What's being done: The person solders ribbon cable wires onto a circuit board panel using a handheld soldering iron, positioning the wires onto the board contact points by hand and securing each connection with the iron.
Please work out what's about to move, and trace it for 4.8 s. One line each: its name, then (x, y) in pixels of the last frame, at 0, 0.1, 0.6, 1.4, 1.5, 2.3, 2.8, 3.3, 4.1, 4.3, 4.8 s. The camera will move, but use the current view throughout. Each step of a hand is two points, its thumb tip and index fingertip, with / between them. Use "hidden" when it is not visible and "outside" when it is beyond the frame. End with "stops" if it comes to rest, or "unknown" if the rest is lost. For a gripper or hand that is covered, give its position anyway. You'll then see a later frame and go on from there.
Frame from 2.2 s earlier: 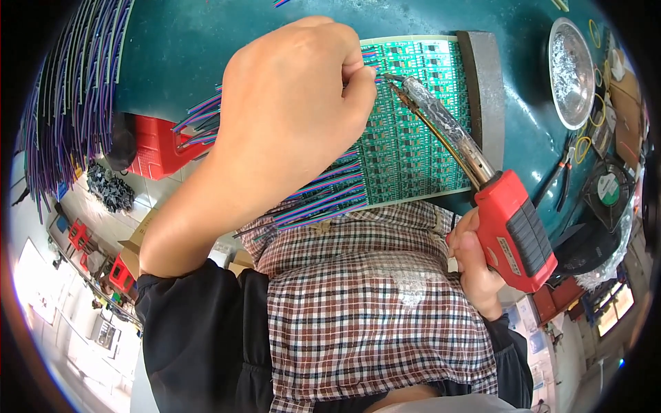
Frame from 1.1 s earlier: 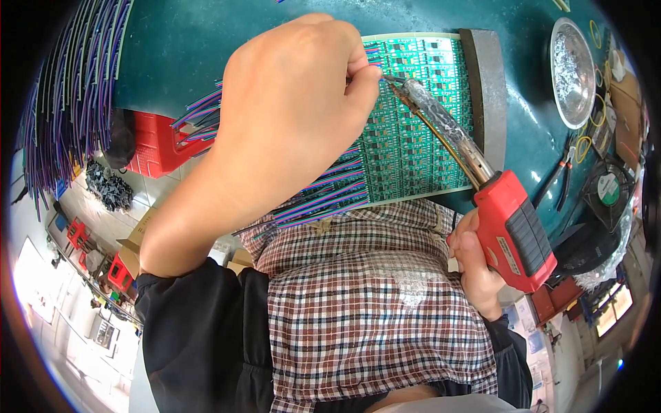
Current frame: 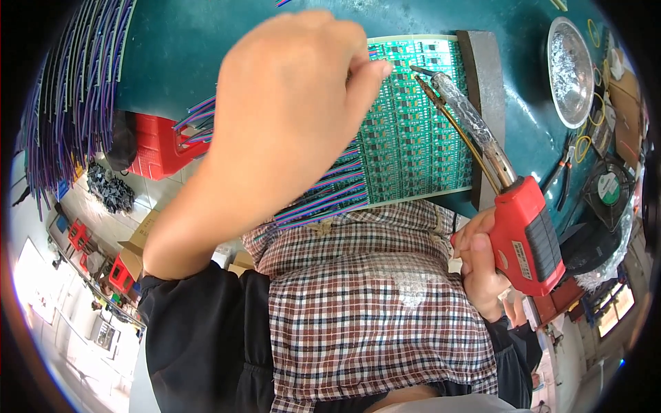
red soldering iron gun: (516, 202) (520, 203) (519, 203) (518, 215) (518, 215) (497, 198) (499, 200) (496, 200) (498, 199) (503, 204) (496, 202)
multicolored ribbon cable: hidden hidden hidden (375, 64) (379, 69) (372, 80) stops
left hand: (365, 56)/(341, 58) (367, 16)/(345, 11) outside (366, 55)/(349, 44) (366, 63)/(347, 54) (367, 78)/(343, 87) (364, 78)/(340, 87) stops
right hand: (467, 235)/(475, 228) (468, 234)/(478, 227) (471, 234)/(478, 226) (468, 249)/(481, 226) (468, 249)/(480, 225) (454, 235)/(461, 230) (456, 236)/(464, 235) (455, 236)/(463, 236) (458, 236)/(464, 232) (461, 239)/(467, 233) (456, 239)/(462, 237)

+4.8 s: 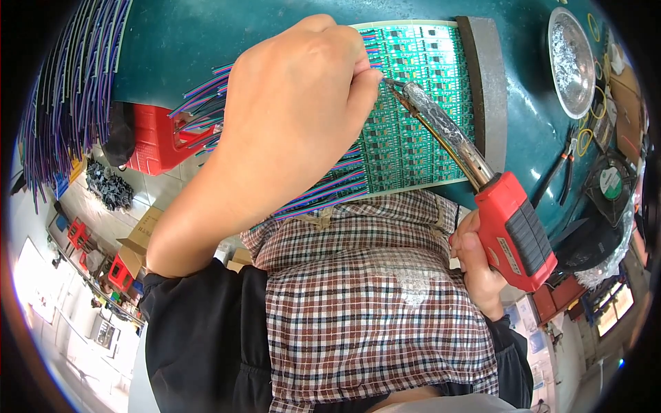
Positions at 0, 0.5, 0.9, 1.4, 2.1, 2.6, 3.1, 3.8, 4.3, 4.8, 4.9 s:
red soldering iron gun: (500, 196) (509, 199) (601, 193) (605, 202) (593, 225) (534, 213) (506, 202) (500, 197) (515, 200) stops
multicolored ribbon cable: (373, 66) (373, 64) (335, 67) (335, 67) (335, 67) hidden hidden hidden hidden hidden hidden
multicolored ribbon cable: hidden hidden hidden outside outside (344, 77) (356, 79) (376, 56) (379, 55) (380, 55) (371, 58)
left hand: (366, 72)/(343, 71) (367, 72)/(344, 70) (360, 20)/(341, 16) outside outside (374, 57)/(351, 60) (358, 83)/(341, 71) (365, 71)/(335, 61) (367, 71)/(334, 66) (366, 70)/(335, 63) (360, 73)/(329, 66)
right hand: (459, 233)/(465, 231) (467, 237)/(476, 229) (568, 207)/(574, 192) (572, 210)/(579, 195) (547, 233)/(557, 206) (475, 246)/(495, 215) (458, 242)/(470, 208) (457, 235)/(461, 230) (466, 236)/(472, 224) stops

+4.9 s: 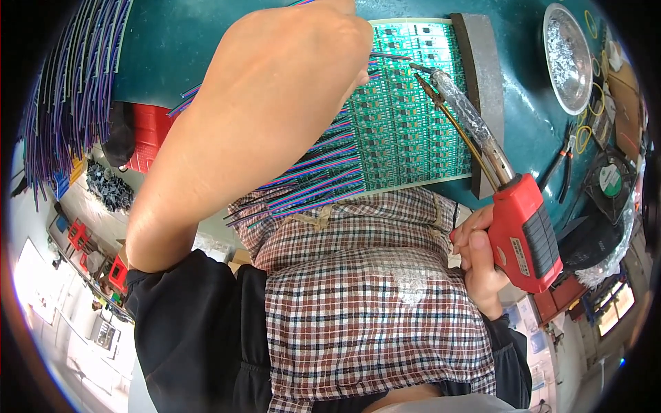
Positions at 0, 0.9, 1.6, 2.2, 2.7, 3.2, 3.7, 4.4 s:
red soldering iron gun: (516, 198) (500, 199) (503, 199) (501, 198) (499, 201) (503, 204) (498, 200) (513, 203)
multicolored ribbon cable: (376, 56) (375, 74) (376, 72) (375, 73) (376, 73) (376, 73) (377, 72) (343, 72)
left hand: (365, 70)/(335, 63) (371, 78)/(347, 81) (366, 76)/(347, 81) (368, 76)/(347, 80) (369, 78)/(347, 76) (369, 78)/(349, 75) (370, 78)/(348, 73) outside
right hand: (467, 233)/(472, 221) (455, 237)/(462, 215) (459, 235)/(462, 231) (459, 234)/(465, 229) (457, 234)/(462, 234) (461, 237)/(464, 236) (460, 236)/(467, 233) (467, 235)/(473, 226)

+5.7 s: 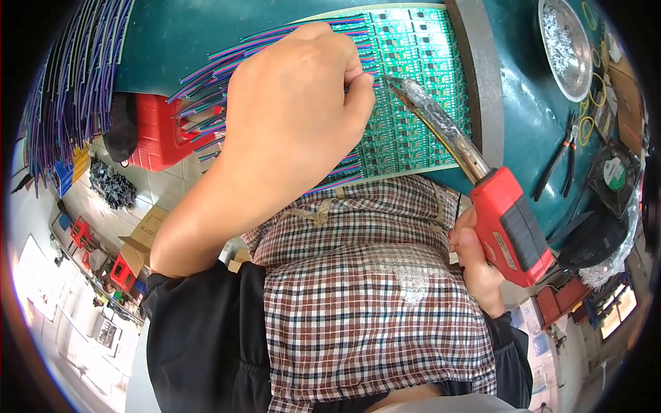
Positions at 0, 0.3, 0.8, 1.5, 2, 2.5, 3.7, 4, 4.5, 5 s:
red soldering iron gun: (496, 192) (496, 195) (498, 198) (498, 202) (495, 197) (510, 194) (502, 165) (499, 178) (499, 196) (487, 195)
multicolored ribbon cable: hidden hidden hidden hidden hidden hidden hidden hidden (339, 95) (363, 87)
left hand: (361, 76)/(338, 83) (361, 76)/(341, 82) (363, 78)/(342, 80) (363, 81)/(344, 81) (363, 79)/(343, 79) (368, 73)/(347, 71) outside outside (360, 89)/(337, 86) (359, 86)/(339, 91)
right hand: (459, 230)/(462, 228) (445, 240)/(452, 219) (460, 234)/(463, 228) (461, 236)/(464, 228) (452, 238)/(460, 222) (467, 229)/(472, 221) (470, 193)/(474, 188) (462, 206)/(464, 202) (456, 228)/(462, 216) (450, 230)/(454, 213)

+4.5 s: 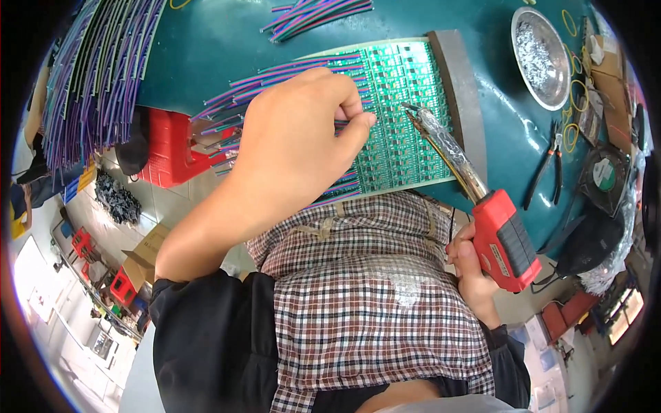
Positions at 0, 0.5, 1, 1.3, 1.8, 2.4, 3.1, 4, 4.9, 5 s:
red soldering iron gun: (493, 211) (481, 211) (482, 211) (484, 209) (484, 212) (487, 214) (487, 216) (537, 208) (538, 120) (544, 117)
multicolored ribbon cable: (343, 123) (363, 115) (367, 113) (368, 113) (368, 112) (367, 112) (367, 111) hidden hidden hidden
left hand: (361, 118)/(341, 115) (360, 115)/(342, 120) (361, 114)/(343, 121) (361, 116)/(341, 119) (361, 115)/(342, 117) (360, 115)/(341, 119) (359, 115)/(342, 117) (361, 116)/(344, 122) (341, 120)/(333, 109) (334, 126)/(326, 114)
right hand: (453, 244)/(458, 232) (447, 246)/(451, 230) (448, 244)/(449, 242) (449, 243)/(453, 241) (450, 246)/(454, 248) (449, 246)/(455, 242) (452, 249)/(456, 242) (497, 228)/(494, 225) (532, 138)/(517, 132) (536, 134)/(522, 128)

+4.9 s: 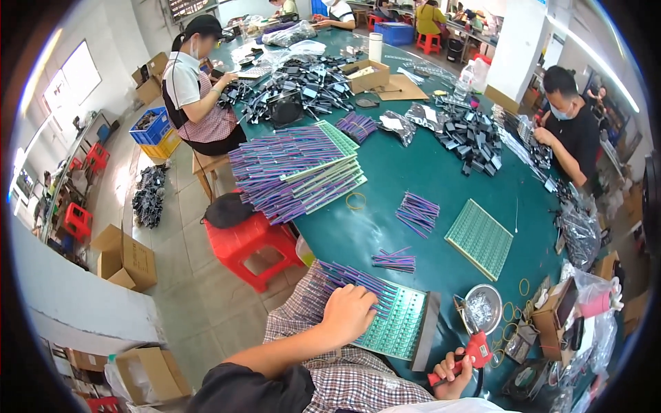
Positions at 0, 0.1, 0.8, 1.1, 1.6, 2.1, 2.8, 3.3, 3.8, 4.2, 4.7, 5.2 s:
red soldering iron gun: (476, 344) (480, 342) (491, 351) (491, 352) (489, 348) (486, 350) (486, 352) (486, 350) (487, 351) (487, 349) (487, 351) (483, 354)
left hand: (372, 311)/(373, 304) (368, 312)/(370, 304) (360, 358)/(392, 324) (362, 357)/(394, 326) (358, 352)/(392, 324) (365, 331)/(386, 324) (368, 333)/(387, 324) (366, 335)/(387, 325) (367, 332)/(386, 325) (366, 328)/(386, 323) (355, 347)/(381, 320) (389, 269)/(400, 236)
right hand: (469, 354)/(460, 351) (472, 352)/(464, 349) (483, 359)/(478, 352) (482, 361)/(477, 354) (478, 359)/(474, 352) (476, 361)/(471, 354) (477, 363)/(471, 355) (477, 363)/(471, 355) (477, 363)/(471, 355) (478, 361)/(471, 353) (478, 364)/(471, 356) (472, 367)/(467, 358)

